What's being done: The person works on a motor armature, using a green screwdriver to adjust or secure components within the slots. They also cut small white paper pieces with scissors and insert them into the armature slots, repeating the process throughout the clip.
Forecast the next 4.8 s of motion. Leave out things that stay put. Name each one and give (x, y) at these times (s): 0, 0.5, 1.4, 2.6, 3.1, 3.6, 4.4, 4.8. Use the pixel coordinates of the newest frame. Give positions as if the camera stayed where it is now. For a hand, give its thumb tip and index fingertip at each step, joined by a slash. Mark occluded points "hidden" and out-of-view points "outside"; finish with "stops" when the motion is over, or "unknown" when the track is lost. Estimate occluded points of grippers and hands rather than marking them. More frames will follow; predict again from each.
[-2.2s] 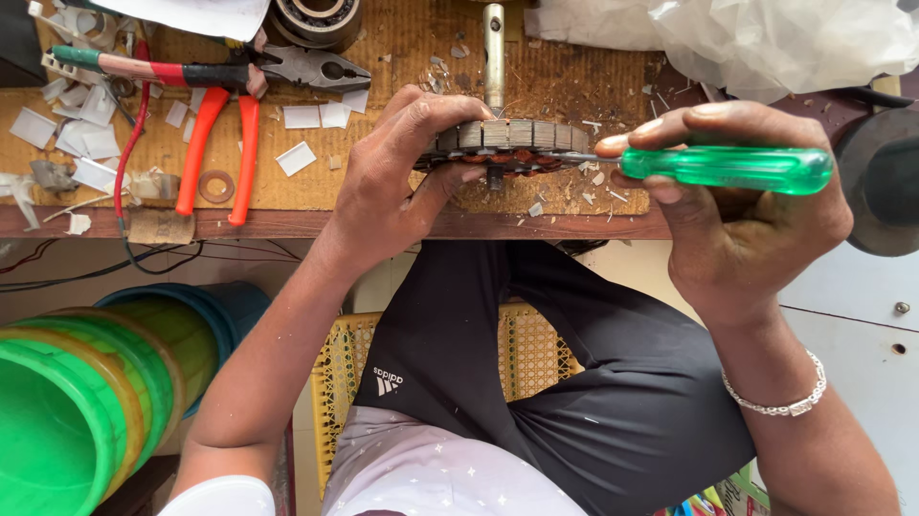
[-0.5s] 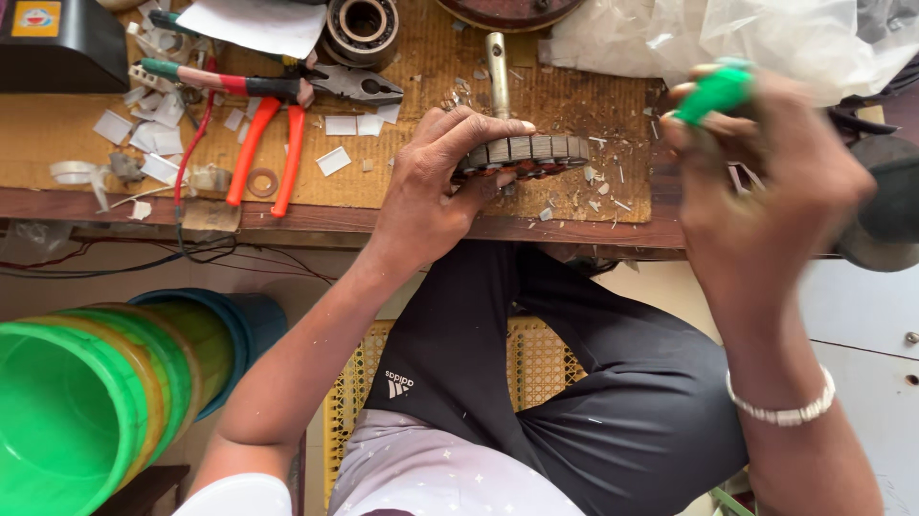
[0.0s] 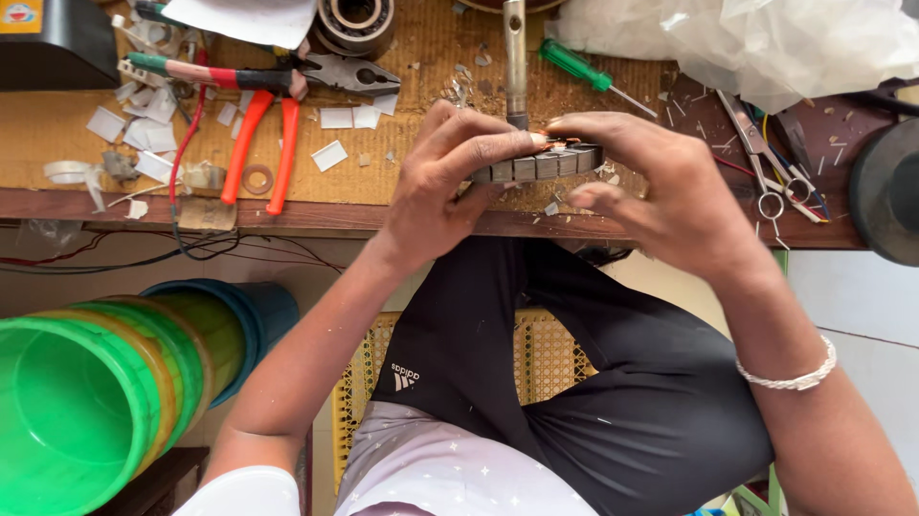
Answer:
round motor armature with shaft: (528, 161) (538, 159) (536, 150) (534, 66) (546, 103) stops
steel scissors: (754, 143) (754, 143) (754, 143) (754, 143) (754, 143) (754, 143) (834, 200) (863, 220)
small white paper piece: hidden hidden hidden hidden hidden hidden (433, 260) (529, 268)
left hand: (504, 177)/(540, 136) (520, 188)/(531, 127) (509, 168)/(523, 127) (527, 102)/(509, 10) (349, 179)/(332, 156) (396, 227)/(357, 175) (431, 258)/(418, 258) (516, 263)/(522, 252)
right hand: (574, 194)/(568, 121) (567, 189)/(557, 126) (558, 175)/(551, 124) (576, 88)/(580, 28) unknown

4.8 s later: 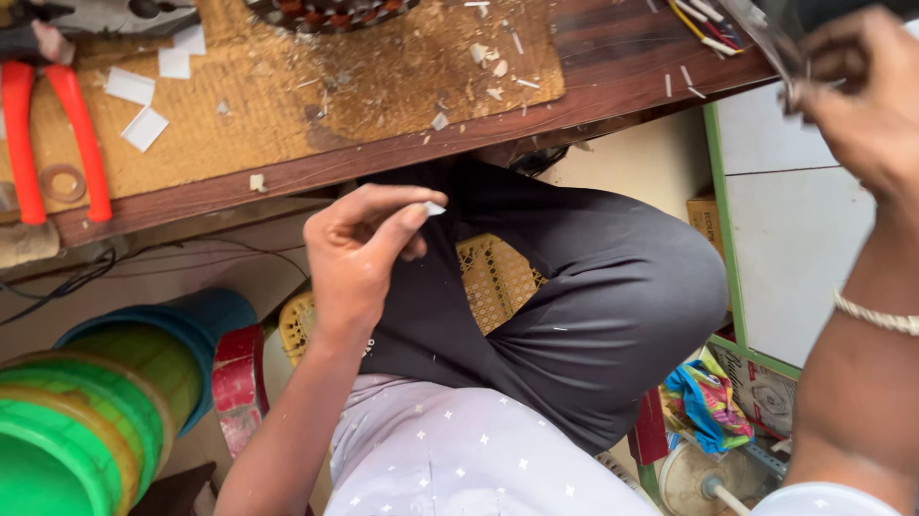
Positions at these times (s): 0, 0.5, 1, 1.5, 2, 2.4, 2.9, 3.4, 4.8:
steel scissors: (768, 40) (655, 142) (630, 142) (611, 144) (608, 149) (732, 106) (737, 103) (611, 160) (632, 58)
small white paper piece: (434, 209) (598, 81) (595, 77) (579, 82) (565, 70) (581, 184) (561, 136) (600, 85) (488, 243)
left hand: (417, 207)/(421, 192) (587, 72)/(588, 67) (590, 62)/(592, 61) (572, 65)/(575, 66) (557, 52)/(557, 60) (567, 161)/(571, 152) (548, 130)/(560, 108) (589, 73)/(593, 65) (476, 226)/(482, 221)
right hand: (781, 100)/(801, 64) (643, 303)/(605, 230) (623, 297)/(591, 231) (605, 287)/(579, 227) (608, 279)/(601, 262) (647, 252)/(631, 189) (639, 260)/(631, 195) (600, 319)/(575, 249) (647, 133)/(674, 80)

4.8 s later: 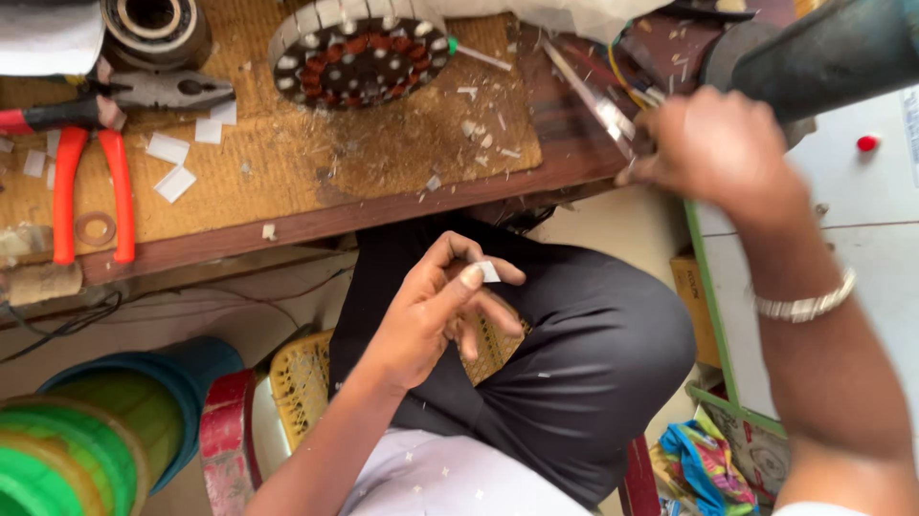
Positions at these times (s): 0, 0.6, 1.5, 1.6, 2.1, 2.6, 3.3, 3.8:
steel scissors: (613, 120) (614, 95) stops
small white paper piece: (487, 272) (471, 212) (490, 233) (492, 222) (502, 203) (493, 228) (503, 261) (507, 232)
left hand: (477, 256)/(482, 253) (463, 213)/(457, 208) (485, 231)/(475, 231) (487, 229)/(478, 223) (494, 214)/(494, 199) (487, 237)/(481, 224) (495, 265)/(492, 260) (495, 233)/(488, 237)
right hand: (629, 183)/(650, 140) (482, 222)/(475, 198) (499, 230)/(502, 212) (498, 213)/(502, 202) (499, 203)/(508, 172) (501, 231)/(514, 218) (515, 270)/(518, 252) (520, 228)/(519, 209)

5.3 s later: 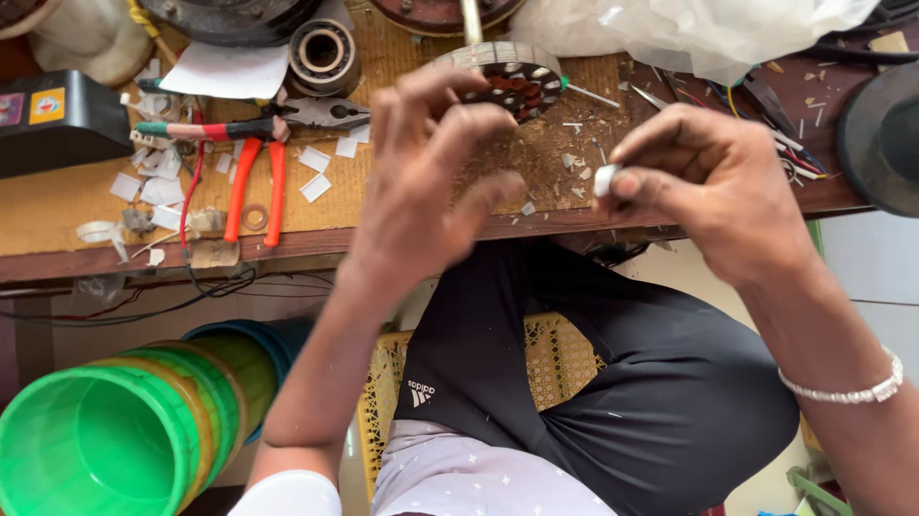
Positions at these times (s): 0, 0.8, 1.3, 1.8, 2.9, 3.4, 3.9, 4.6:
round motor armature with shaft: (495, 82) (515, 75) (509, 87) (501, 89) (499, 85) (493, 90) (476, 91) (504, 89)
small white paper piece: (605, 181) (545, 73) (538, 84) (523, 86) (513, 88) (512, 98) (506, 86) (550, 108)
left hand: (535, 181)/(514, 114) (528, 90)/(516, 26) (524, 97)/(519, 45) (515, 97)/(518, 57) (503, 102)/(490, 67) (507, 119)/(493, 74) (496, 107)/(485, 70) (498, 122)/(486, 77)
right hand: (618, 177)/(620, 159) (567, 72)/(564, 62) (560, 79)/(548, 75) (549, 87)/(534, 80) (530, 85)/(531, 79) (538, 101)/(516, 97) (526, 89)/(516, 81) (550, 96)/(575, 95)

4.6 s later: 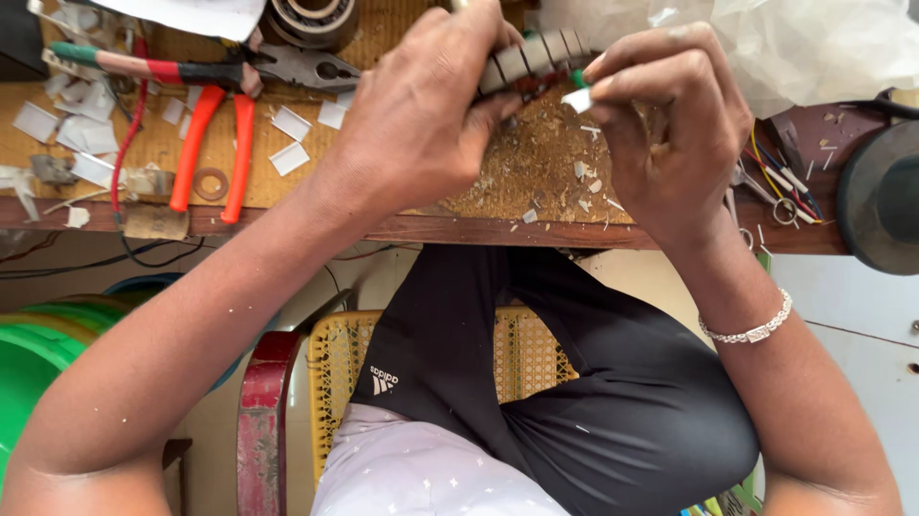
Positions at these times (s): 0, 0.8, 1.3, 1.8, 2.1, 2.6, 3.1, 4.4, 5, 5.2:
round motor armature with shaft: (524, 66) (526, 78) (505, 74) (511, 71) (512, 73) (525, 77) (526, 72) (517, 60) (505, 69) (509, 63)
small white paper piece: (577, 100) (578, 93) (583, 61) (582, 54) (589, 57) (590, 62) (596, 85) (527, 127) (532, 62) (523, 64)
left hand: (502, 102)/(499, 46) (504, 112)/(509, 50) (489, 71)/(503, 24) (454, 81)/(507, 61) (499, 81)/(529, 73) (512, 70)/outside (520, 80)/(532, 27) (507, 70)/(514, 13) (504, 68)/(508, 23) (499, 68)/(509, 13)
right hand: (581, 86)/(611, 91) (591, 80)/(612, 75) (591, 53)/(617, 57) (589, 49)/(611, 60) (593, 45)/(619, 59) (600, 56)/(622, 58) (613, 58)/(631, 55) (528, 114)/(549, 111) (551, 53)/(564, 52) (540, 58)/(542, 54)

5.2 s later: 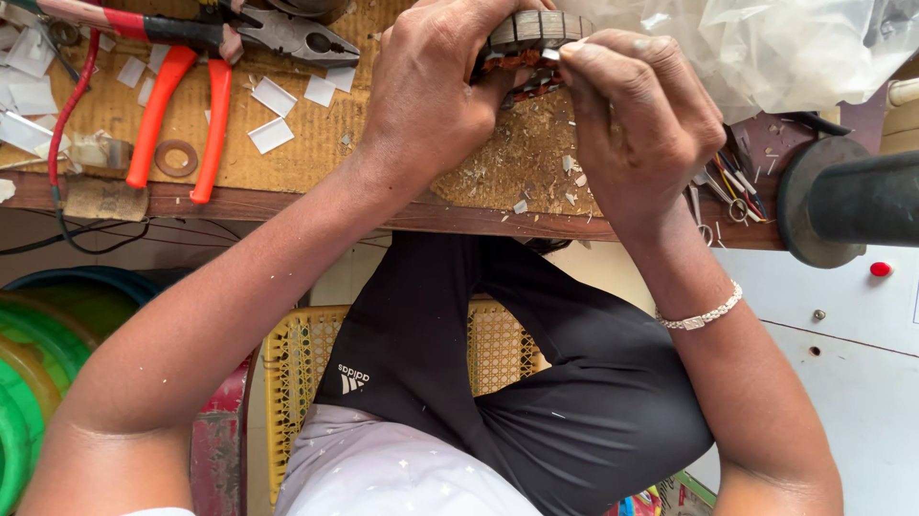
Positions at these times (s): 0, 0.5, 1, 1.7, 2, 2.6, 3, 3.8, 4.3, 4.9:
round motor armature with shaft: (528, 53) (519, 49) (526, 51) (536, 54) (538, 53) (526, 47) (512, 56) (493, 54) (490, 53) (499, 49)
small white paper piece: (551, 54) (537, 52) (541, 49) (542, 69) (546, 68) (545, 57) (522, 58) (522, 48) (521, 46) (516, 56)
right hand: (567, 51)/(575, 47) (565, 58)/(563, 51) (563, 60)/(563, 50) (576, 84)/(561, 80) (575, 80)/(561, 81) (569, 65)/(569, 61) (548, 62)/(542, 63) (548, 56)/(547, 56) (552, 56)/(551, 53) (559, 67)/(547, 59)

